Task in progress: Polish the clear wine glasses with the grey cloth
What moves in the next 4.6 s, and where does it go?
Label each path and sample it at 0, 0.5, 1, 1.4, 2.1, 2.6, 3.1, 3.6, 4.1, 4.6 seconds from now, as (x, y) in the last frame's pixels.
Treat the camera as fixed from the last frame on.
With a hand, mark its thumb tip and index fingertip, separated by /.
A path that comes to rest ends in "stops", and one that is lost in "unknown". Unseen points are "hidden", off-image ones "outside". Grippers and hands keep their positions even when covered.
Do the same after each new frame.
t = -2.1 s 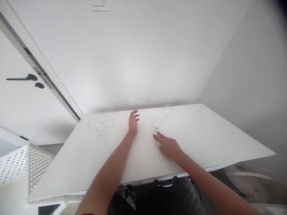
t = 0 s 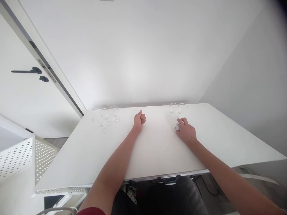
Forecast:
grey cloth: (178, 127) (121, 116) (140, 116) (156, 122) (154, 118) (149, 117) (146, 119) stops
clear wine glass: (114, 113) (114, 113) (130, 104) (145, 117) (145, 115) (136, 111) (135, 111) (133, 111) (131, 111) (129, 111)
right hand: (178, 128)/(177, 122) (122, 117)/(116, 107) (134, 105)/(136, 109) (153, 115)/(153, 116) (161, 107)/(153, 109) (155, 111)/(153, 109) (153, 112)/(152, 117) (149, 116)/(149, 120) (154, 114)/(155, 120) (151, 117)/(149, 116)

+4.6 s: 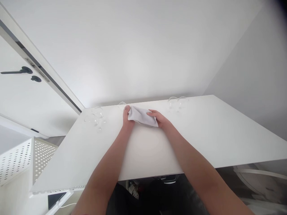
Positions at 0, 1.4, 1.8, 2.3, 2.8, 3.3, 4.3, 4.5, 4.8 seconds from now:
grey cloth: (143, 116) (149, 112) (143, 115) (143, 114) (145, 113) stops
clear wine glass: (124, 108) (143, 112) (138, 115) (138, 113) (139, 112) (140, 111) stops
left hand: (130, 105)/(130, 109) (139, 116)/(135, 113) (126, 109)/(127, 115) (129, 111)/(126, 116) (130, 110)/(129, 112) (131, 110)/(128, 115) (132, 110)/(127, 117) (133, 111)/(128, 117) (134, 112)/(130, 117)
right hand: (148, 114)/(146, 113) (149, 109)/(150, 105) (142, 119)/(141, 112) (145, 120)/(141, 110) (143, 118)/(143, 104) (146, 117)/(144, 103) (148, 118)/(144, 105) (149, 118)/(146, 102) (149, 117)/(144, 106)

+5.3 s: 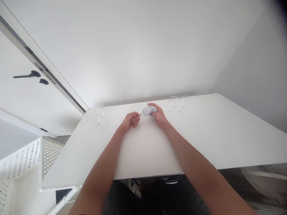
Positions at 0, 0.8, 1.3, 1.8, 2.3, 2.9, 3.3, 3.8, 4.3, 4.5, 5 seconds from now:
grey cloth: (150, 110) (153, 106) (152, 109) (148, 110) (148, 111) (147, 110) (146, 109) (146, 111) (143, 112) (142, 115) (144, 118)
clear wine glass: (144, 112) (143, 109) (142, 108) (143, 112) (143, 111) (141, 109) (143, 112) (141, 112) (141, 109) (137, 108) (136, 113)
left hand: (136, 113)/(138, 117) (138, 117)/(140, 114) (138, 115)/(139, 113) (141, 118)/(142, 120) (139, 115)/(141, 119) (136, 112)/(137, 112) (141, 116)/(141, 117) (138, 114)/(139, 114) (139, 114)/(137, 115) (140, 114)/(140, 111) (136, 113)/(137, 107)
right hand: (153, 115)/(148, 105) (156, 109)/(157, 105) (153, 109)/(153, 108) (153, 106)/(150, 107) (152, 107)/(149, 107) (150, 107)/(147, 105) (144, 114)/(142, 113) (151, 106)/(148, 108) (145, 111)/(141, 108) (142, 114)/(138, 111) (141, 115)/(142, 118)

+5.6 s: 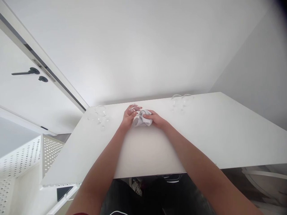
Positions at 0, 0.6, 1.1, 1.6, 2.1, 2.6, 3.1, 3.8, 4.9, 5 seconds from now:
grey cloth: (143, 118) (142, 119) (142, 119) (142, 117) (147, 110) (149, 109) (149, 107) (149, 108) (150, 108) (152, 107)
clear wine glass: (135, 112) (134, 112) (134, 112) (133, 111) (132, 108) (133, 109) (134, 108) (134, 108) (132, 108) (131, 108)
left hand: (137, 112)/(137, 107) (136, 112)/(137, 106) (136, 112)/(137, 107) (136, 111)/(136, 106) (134, 110)/(129, 104) (138, 111)/(132, 104) (138, 112)/(133, 104) (138, 112)/(132, 105) (135, 110)/(130, 103) (134, 109)/(128, 104)
right hand: (143, 115)/(142, 115) (142, 117)/(141, 115) (143, 113)/(143, 114) (144, 113)/(144, 113) (152, 106)/(150, 107) (153, 105)/(153, 105) (153, 105)/(152, 105) (153, 106)/(152, 105) (154, 106)/(154, 105) (156, 107)/(157, 103)

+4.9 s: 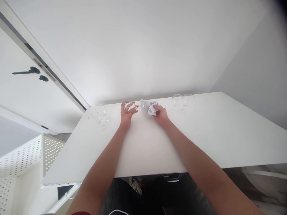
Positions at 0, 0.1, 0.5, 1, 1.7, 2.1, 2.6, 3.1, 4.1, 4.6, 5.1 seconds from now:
grey cloth: (150, 107) (152, 107) (150, 125) (149, 132) (156, 134) (187, 138) (192, 135) (191, 135) (109, 142) (129, 123) (150, 122)
clear wine glass: (132, 107) (131, 107) (133, 109) (137, 111) (153, 112) (179, 110) (188, 108) stops
clear wine glass: (96, 118) (96, 118) (96, 118) (96, 118) (96, 118) (96, 118) (96, 118) (96, 118) (96, 118) (117, 111) (140, 112)
left hand: (136, 109)/(130, 103) (135, 109)/(128, 103) (137, 109)/(132, 103) (141, 112)/(137, 104) (131, 107)/(130, 103) (131, 108)/(133, 106) (131, 107)/(136, 109) (132, 107)/(137, 111) (138, 111)/(133, 119) (127, 107)/(136, 114) (135, 107)/(143, 112)
right hand: (154, 106)/(154, 104) (156, 106)/(157, 102) (143, 115)/(142, 117) (140, 123)/(136, 120) (153, 125)/(149, 120) (184, 127)/(179, 122) (189, 125)/(184, 119) (189, 125)/(184, 119) (97, 127)/(89, 116) (122, 112)/(124, 112) (146, 110)/(144, 107)

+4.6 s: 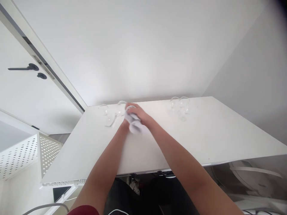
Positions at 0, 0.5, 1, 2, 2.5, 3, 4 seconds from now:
grey cloth: (133, 122) (151, 121) (147, 108) stops
clear wine glass: (120, 110) (141, 113) (135, 107) (142, 111) (143, 111) (140, 110) (140, 109)
left hand: (129, 107)/(137, 114) (137, 107)/(144, 112) (138, 109)/(132, 104) (144, 115)/(140, 108) (140, 112)/(140, 108) (130, 108)/(131, 113) (131, 108)/(131, 112)
right hand: (127, 111)/(128, 112) (147, 111)/(145, 108) (157, 101)/(154, 103) (149, 105)/(149, 106) (147, 107)/(147, 103) (144, 111)/(144, 105) (144, 110)/(145, 103)

